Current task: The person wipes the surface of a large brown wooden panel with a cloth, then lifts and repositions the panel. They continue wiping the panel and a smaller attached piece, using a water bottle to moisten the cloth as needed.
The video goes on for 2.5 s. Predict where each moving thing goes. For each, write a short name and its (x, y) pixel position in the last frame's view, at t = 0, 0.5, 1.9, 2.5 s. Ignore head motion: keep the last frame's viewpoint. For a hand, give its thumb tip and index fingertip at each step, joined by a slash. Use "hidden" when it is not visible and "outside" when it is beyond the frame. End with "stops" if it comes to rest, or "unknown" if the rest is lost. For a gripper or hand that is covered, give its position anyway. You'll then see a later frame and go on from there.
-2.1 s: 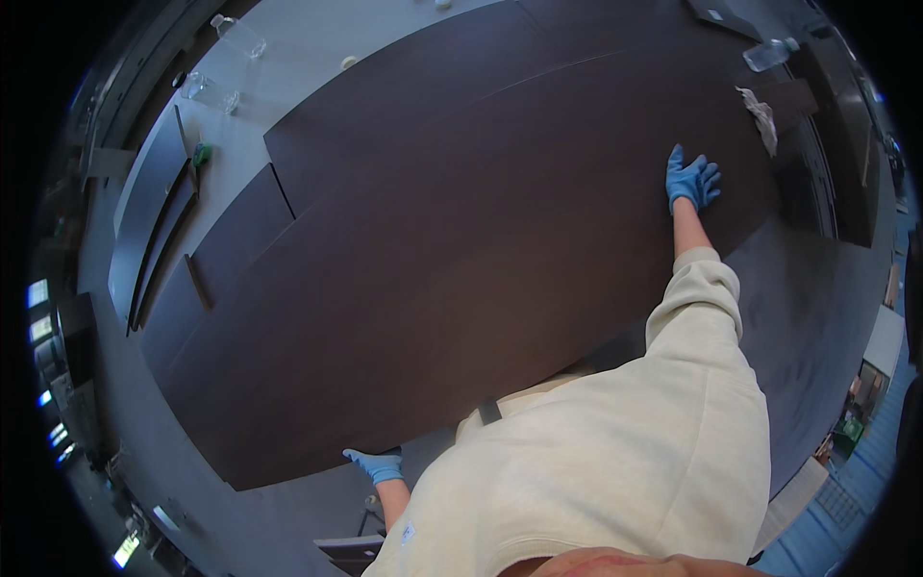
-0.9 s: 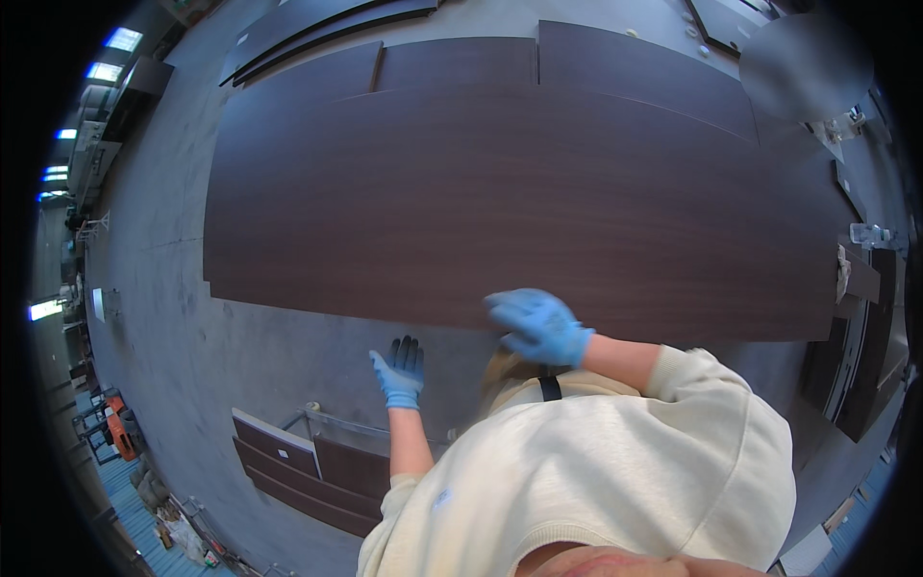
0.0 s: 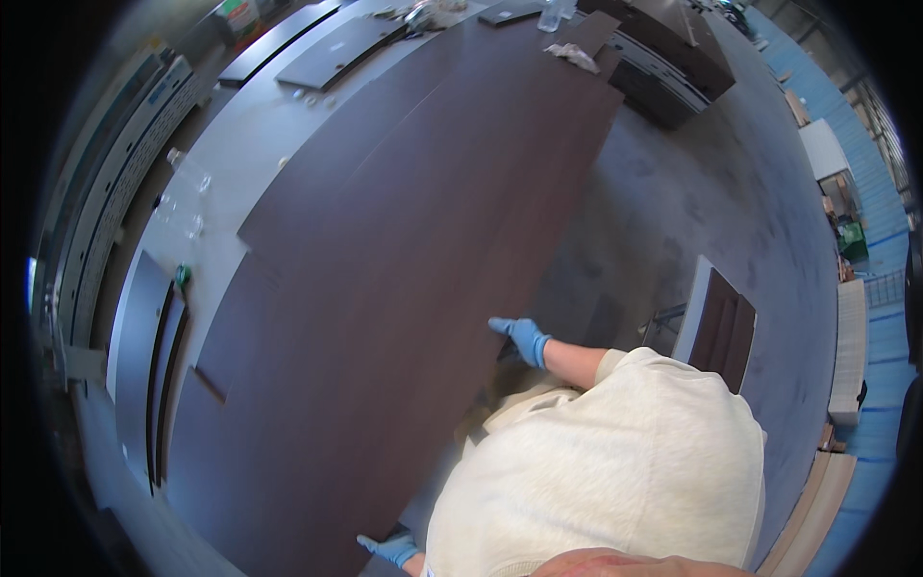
large brown wooden panel: (404, 274) (387, 280) (233, 280) (224, 333)
left hand: (357, 536)/(366, 512) (323, 563)/(328, 545) (106, 503)/(100, 484) unknown
right hand: (491, 319)/(485, 328) (488, 294)/(484, 299) (273, 65)/(274, 37) (212, 94)/(239, 74)

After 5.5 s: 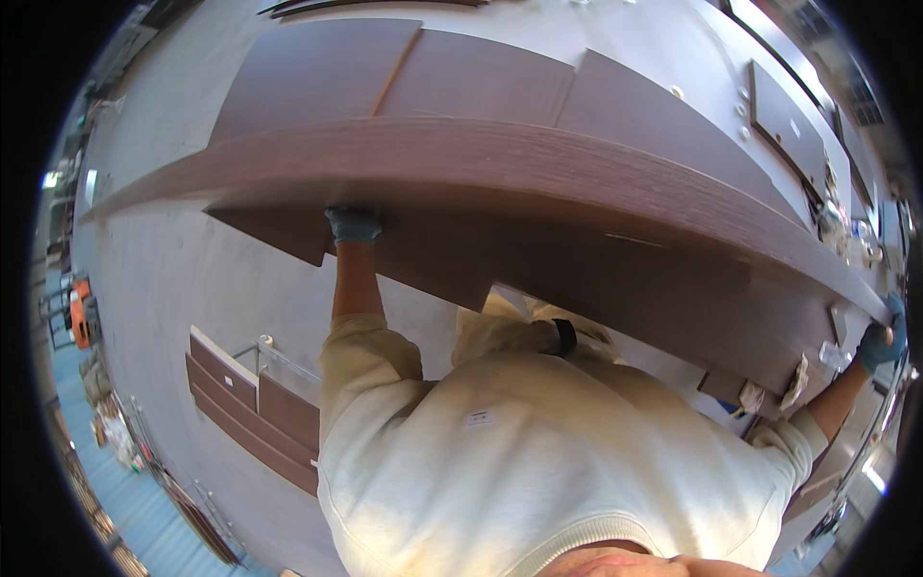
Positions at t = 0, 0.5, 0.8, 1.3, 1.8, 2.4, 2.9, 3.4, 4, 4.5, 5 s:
large brown wooden panel: (505, 195) (432, 187) (439, 198) (434, 193) (481, 209) (522, 202) (546, 189) (585, 205) (622, 263) (572, 363) (535, 347)
left hand: (364, 199)/(360, 183) (299, 207)/(313, 191) (321, 218)/(317, 200) (341, 236)/(359, 219) (336, 218)/(353, 196) (295, 303)/(312, 286) (300, 324)/(319, 311) (278, 309)/(296, 295) (306, 223)/(330, 215) (273, 146)/(313, 137) (379, 59)/(416, 71)
right hand: (890, 331)/(891, 294) (887, 325)/(891, 291) (885, 327)/(888, 295) (886, 337)/(888, 286) (887, 326)/(884, 285) (789, 92)/(791, 83) (743, 72)/(738, 57) (751, 91)/(742, 118) (819, 221)/(807, 250) (803, 488)/(772, 473) outside/(625, 564)

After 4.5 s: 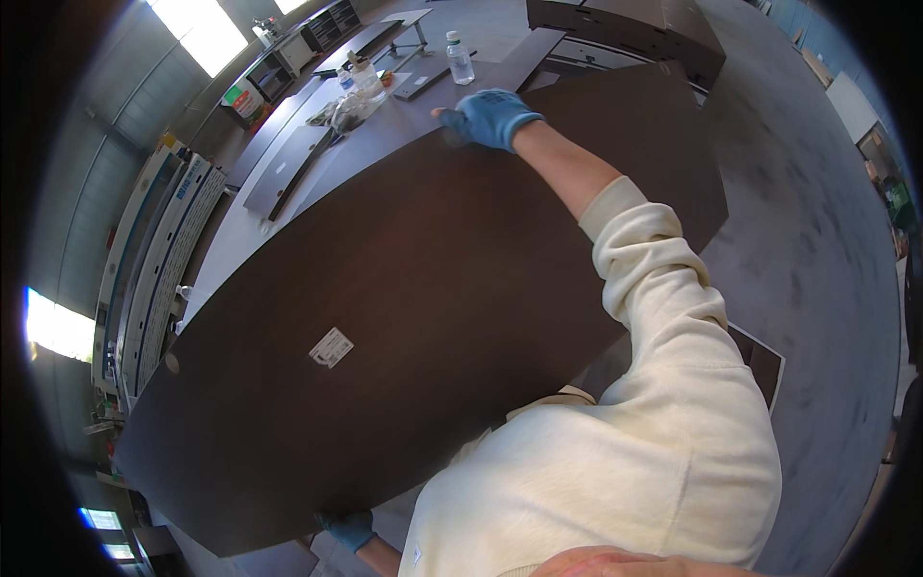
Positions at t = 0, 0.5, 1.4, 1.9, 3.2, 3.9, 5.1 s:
large brown wooden panel: (425, 296) (417, 320) (331, 340) (380, 309) (426, 358) (462, 367) (463, 365)
left hand: (312, 508)/(318, 485) (274, 424)/(288, 405) (220, 325)/(239, 321) (255, 242)/(275, 247) (338, 213)/(349, 216) (400, 212)/(405, 215) (354, 345)/(368, 351)
right hand: (432, 115)/(465, 130) (574, 166)/(600, 194) (744, 415)/(732, 426) (695, 484)/(684, 481) (560, 565)/(552, 566) (531, 559)/(517, 561) (536, 552)/(524, 562)

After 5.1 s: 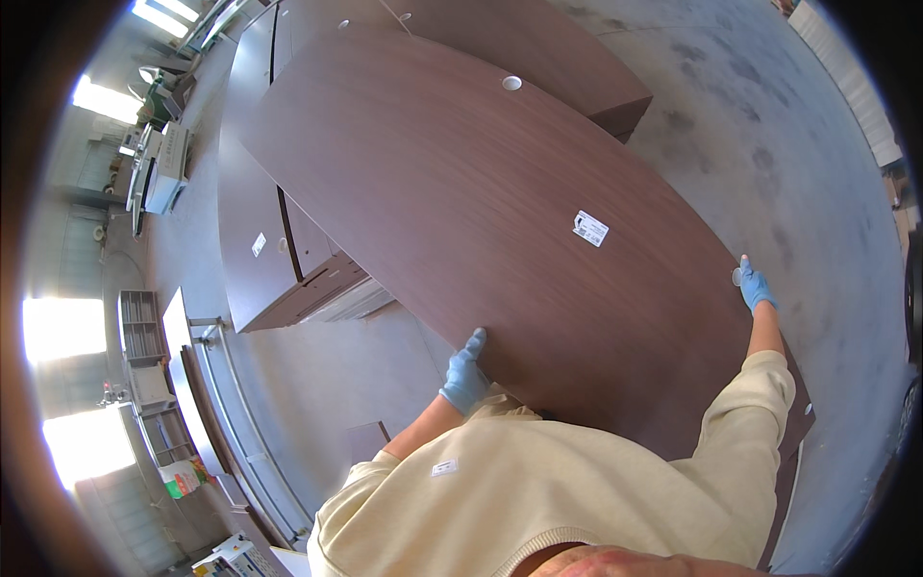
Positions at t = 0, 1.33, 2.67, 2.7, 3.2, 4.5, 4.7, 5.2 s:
large brown wooden panel: (541, 238) (508, 201) (517, 239) (517, 242) (487, 231) (393, 258) (376, 254) (368, 179)
left hand: (479, 331)/(491, 328) (506, 362)/(511, 352) (543, 427)/(532, 409) (548, 437)/(538, 418) (532, 455)/(529, 437) (438, 529)/(457, 507) (416, 510)/(427, 492) (395, 449)/(403, 439)
right hand: (742, 253)/(749, 279) (764, 292)/(772, 307) (746, 290)/(751, 314) (745, 293)/(750, 313) (730, 299)/(740, 320) (650, 412)/(646, 411) (617, 404)/(617, 402) (573, 418)/(576, 375)

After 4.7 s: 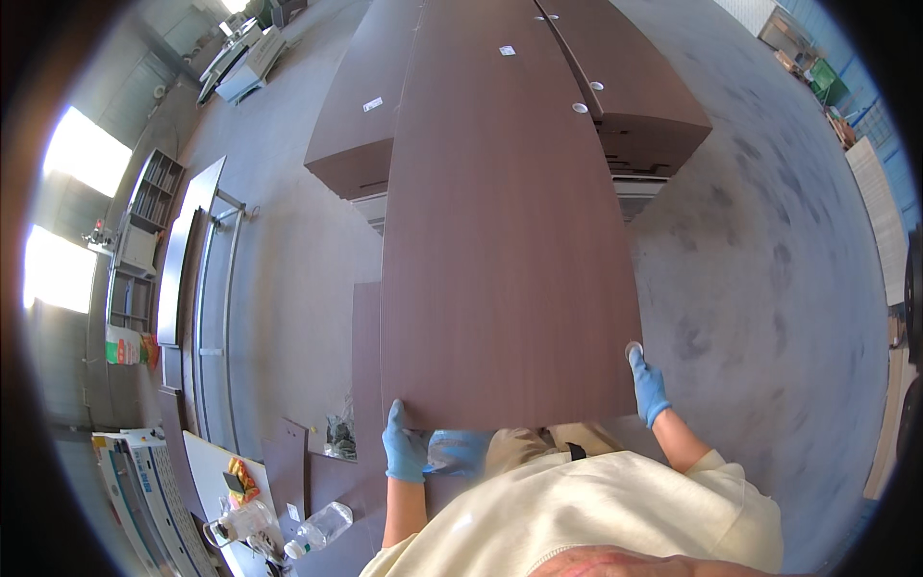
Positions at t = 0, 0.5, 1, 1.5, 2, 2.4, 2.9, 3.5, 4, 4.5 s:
large brown wooden panel: (493, 137) (523, 81) (522, 49) (505, 21) (505, 5) (496, 5) (482, 61) (493, 80) (500, 80) (501, 71)
left hand: (397, 401)/(410, 395) (406, 327)/(413, 328) (408, 282)/(413, 289) (420, 188)/(424, 200) (422, 147)/(423, 159) (424, 136)/(425, 148) (432, 155)/(435, 173) (434, 153)/(440, 171) (425, 156)/(432, 172) (438, 147)/(443, 164)
right hand: (634, 347)/(626, 362) (598, 340)/(612, 298) (593, 294)/(601, 250) (579, 196)/(585, 157) (567, 150)/(572, 117) (560, 134)/(566, 107) (565, 152)/(560, 116) (586, 157)/(577, 120) (591, 158)/(584, 121) (574, 138)/(568, 111)

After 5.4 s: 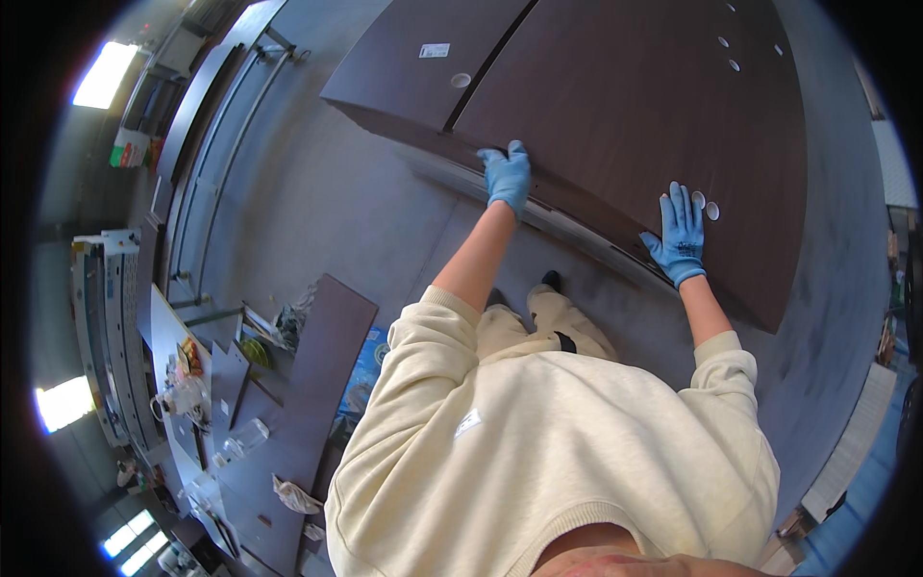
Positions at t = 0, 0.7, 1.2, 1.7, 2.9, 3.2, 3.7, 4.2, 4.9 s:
large brown wooden panel: (620, 65) (619, 57) (618, 49) (620, 42) stops
left hand: (519, 142)/(482, 150) (519, 145)/(499, 154) (521, 140)/(513, 161) (520, 143)/(494, 164) (529, 182)/(514, 182) (525, 303)/(516, 296) (505, 359)/(496, 354) (355, 471)/(345, 480) (316, 523)/(318, 540)
right hand: (645, 232)/(664, 193) (640, 230)/(658, 195) (629, 191)/(646, 152) (463, 294)/(443, 298) unknown

